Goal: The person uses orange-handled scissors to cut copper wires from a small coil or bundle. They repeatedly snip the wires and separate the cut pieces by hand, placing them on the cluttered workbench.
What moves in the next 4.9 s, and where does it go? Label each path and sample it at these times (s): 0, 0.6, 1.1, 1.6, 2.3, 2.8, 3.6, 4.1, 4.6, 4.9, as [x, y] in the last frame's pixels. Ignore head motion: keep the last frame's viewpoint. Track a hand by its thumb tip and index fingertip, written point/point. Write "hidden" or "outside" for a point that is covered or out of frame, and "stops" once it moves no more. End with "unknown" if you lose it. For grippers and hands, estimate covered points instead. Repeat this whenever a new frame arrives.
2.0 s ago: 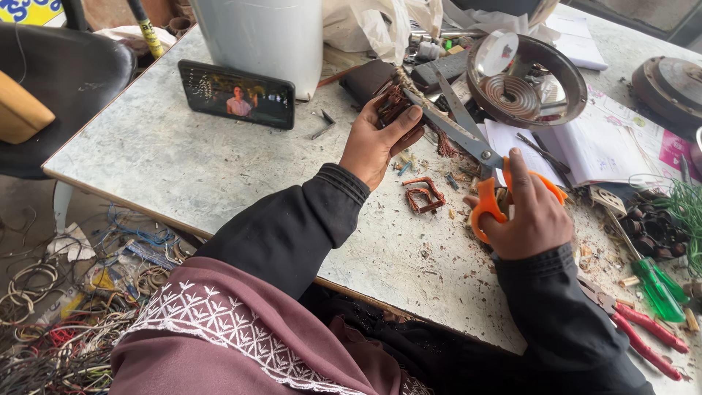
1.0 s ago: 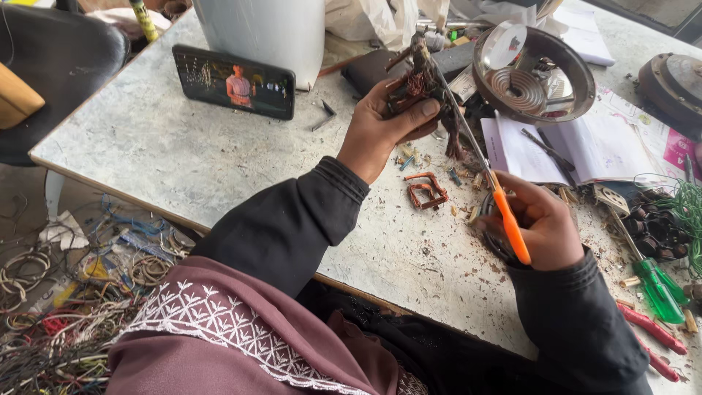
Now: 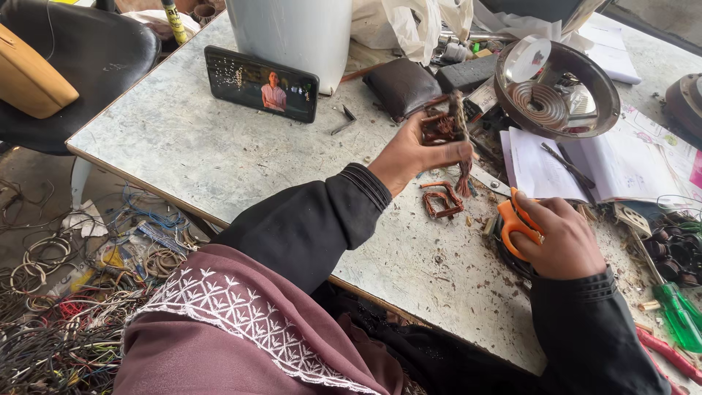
orange-handled scissors: [502, 194] [500, 214] stops
copper wire coil bundle: [451, 127] [482, 177] [483, 180] [484, 181] [482, 184] [483, 184] [481, 180] [484, 176] stops
left hand: [459, 152]/[453, 125] [465, 186]/[479, 161] [480, 193]/[483, 173] [471, 204]/[483, 170] [484, 206]/[486, 183] [484, 208]/[484, 182] [484, 204]/[483, 180] [490, 206]/[483, 172] [487, 201]/[478, 167] [486, 202]/[480, 163]
right hand: [515, 234]/[516, 193] [497, 213]/[505, 193] [495, 212]/[497, 203] [498, 210]/[499, 202] [486, 219]/[499, 209] [498, 213]/[500, 204] [493, 219]/[500, 211] [495, 219]/[501, 212] [494, 211]/[504, 202] [490, 211]/[502, 211]

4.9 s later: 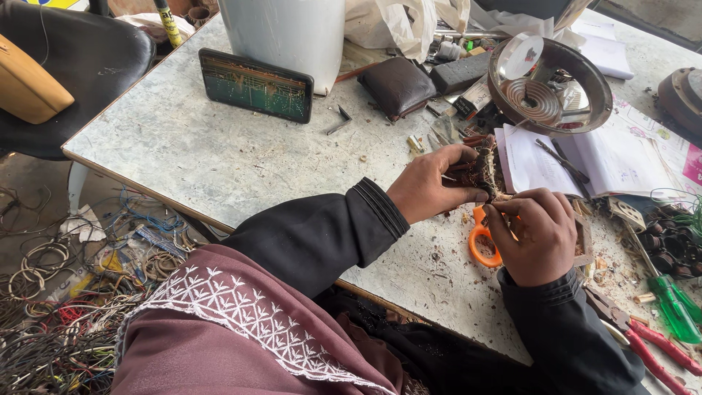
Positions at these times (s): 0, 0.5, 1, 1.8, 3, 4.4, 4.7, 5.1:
orange-handled scissors: [479, 215] [479, 215] [479, 215] [479, 215] [479, 215] [549, 179] [554, 156] [506, 166]
copper wire coil bundle: [480, 171] [483, 168] [487, 178] [485, 172] [485, 168] [436, 106] [441, 102] [417, 86]
left hand: [484, 200]/[477, 161] [486, 193]/[481, 161] [488, 208]/[486, 167] [486, 198]/[485, 168] [482, 185]/[480, 158] [442, 125]/[429, 93] [439, 118]/[431, 88] [417, 103]/[413, 80]
right hand: [488, 209]/[500, 208] [489, 208]/[501, 207] [502, 198]/[509, 193] [493, 210]/[505, 187] [511, 206]/[515, 202] [556, 230]/[585, 189] [551, 220]/[575, 165] [495, 224]/[533, 171]

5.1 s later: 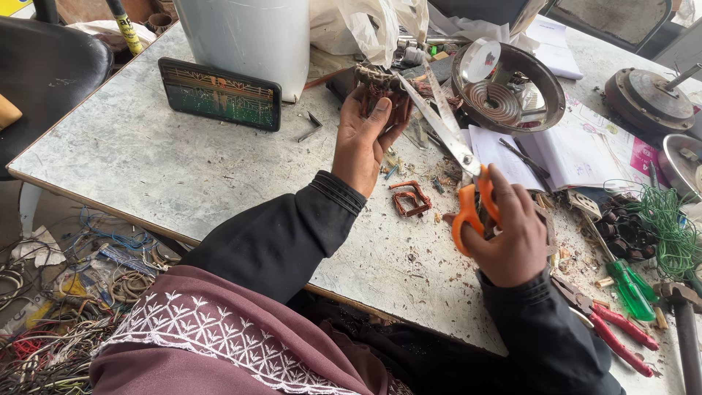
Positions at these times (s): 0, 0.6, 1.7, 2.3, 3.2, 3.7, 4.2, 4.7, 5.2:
orange-handled scissors: [468, 162] [454, 169] [446, 175] [458, 169] [460, 182] [454, 191] [461, 180] [460, 183] [459, 189]
copper wire coil bundle: [383, 88] [393, 106] [397, 114] [400, 113] [416, 126] [408, 120] [407, 109] [412, 124] [410, 114]
left hand: [384, 105]/[379, 83] [386, 114]/[392, 101] [375, 108]/[393, 112] [402, 130]/[397, 104] [424, 147]/[421, 125] [415, 136]/[411, 119] [404, 129]/[398, 99] [419, 145]/[416, 122] [411, 135]/[408, 115]
right hand: [465, 219]/[497, 166] [445, 222]/[473, 166] [439, 220]/[457, 170] [433, 229]/[480, 164] [437, 228]/[482, 165] [447, 234]/[450, 186] [426, 236]/[478, 167] [432, 229]/[479, 164] [441, 231]/[460, 178]

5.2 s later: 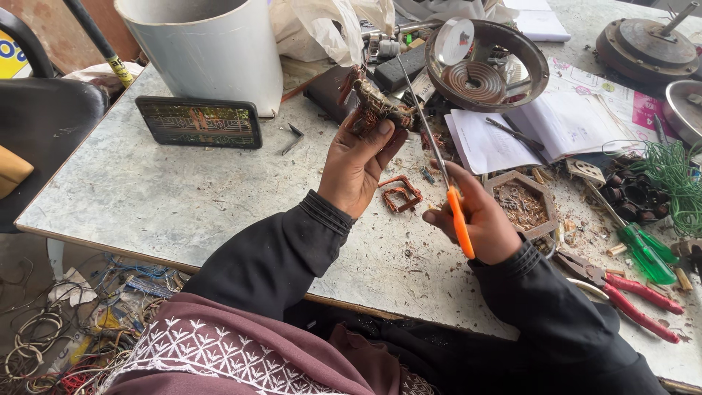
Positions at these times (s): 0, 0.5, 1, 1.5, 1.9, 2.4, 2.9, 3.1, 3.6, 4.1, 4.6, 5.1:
orange-handled scissors: [444, 176] [440, 170] [418, 188] [410, 203] stops
copper wire coil bundle: [378, 109] [360, 100] [382, 115] [434, 165] [435, 163] [433, 169] [444, 170] [438, 167] [435, 172] stops
left hand: [382, 130]/[378, 109] [367, 116]/[359, 101] [397, 133]/[388, 112] [434, 190]/[437, 150] [435, 192]/[438, 150] [439, 195]/[432, 153] [435, 191]/[449, 170] [435, 186]/[439, 161] [443, 193]/[440, 171] [446, 196]/[441, 174] [444, 185]/[436, 168] [447, 195]/[451, 168]
right hand: [430, 221]/[443, 165] [451, 219]/[435, 173] [447, 200]/[449, 185] [443, 198]/[451, 186] [458, 189]/[454, 185] [446, 195]/[453, 190] [459, 184]/[461, 183] [448, 188]/[452, 185] [439, 199]/[444, 188] [441, 199]/[446, 190] [452, 180]/[461, 181] [461, 180]/[466, 182]

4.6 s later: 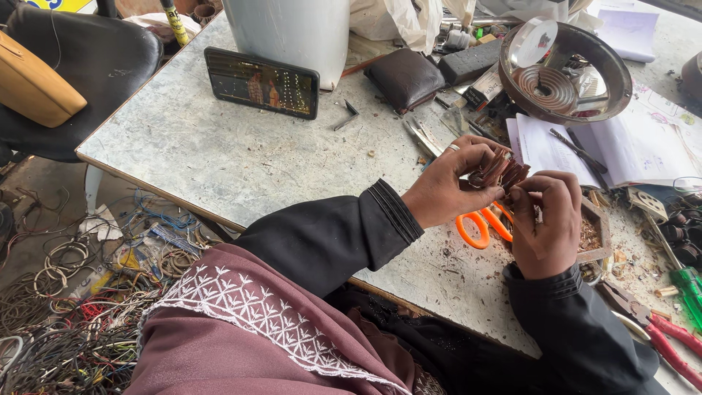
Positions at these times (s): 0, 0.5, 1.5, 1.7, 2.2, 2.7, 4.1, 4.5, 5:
left hand: [501, 191]/[496, 173] [504, 202]/[510, 176] [498, 180]/[497, 171] [501, 185]/[499, 166] [495, 180]/[487, 151] [490, 182]/[482, 145] [492, 193]/[482, 141] [491, 193]/[479, 139] [492, 200]/[496, 137]
right hand: [513, 187]/[522, 190] [522, 189]/[529, 192] [487, 209]/[510, 187] [489, 208]/[507, 191] [519, 194]/[520, 193] [540, 189]/[520, 183] [518, 195]/[516, 189] [513, 202]/[508, 194] [516, 200]/[511, 197]

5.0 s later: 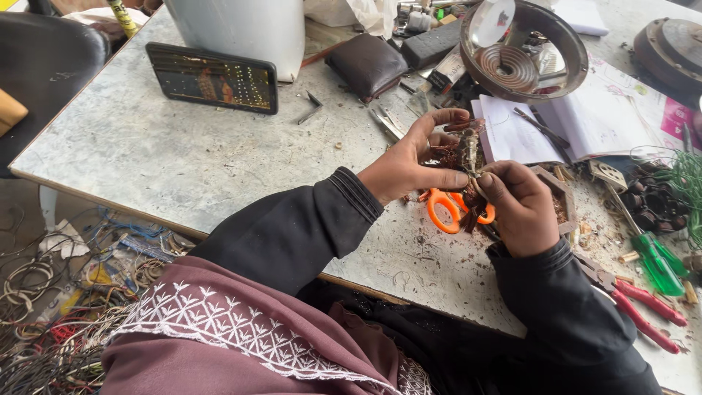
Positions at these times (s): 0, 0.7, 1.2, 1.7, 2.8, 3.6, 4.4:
copper wire coil bundle: [464, 155] [451, 147] [457, 145] stops
left hand: [461, 181]/[462, 116] [462, 175]/[462, 148] [464, 163]/[473, 133] [462, 163]/[469, 127] [462, 167]/[470, 136] [465, 169]/[472, 139] [463, 169]/[473, 144]
right hand: [486, 179]/[481, 176] [468, 178]/[474, 170] [490, 159]/[491, 158] [469, 180]/[474, 171] [479, 173]/[481, 165] stops

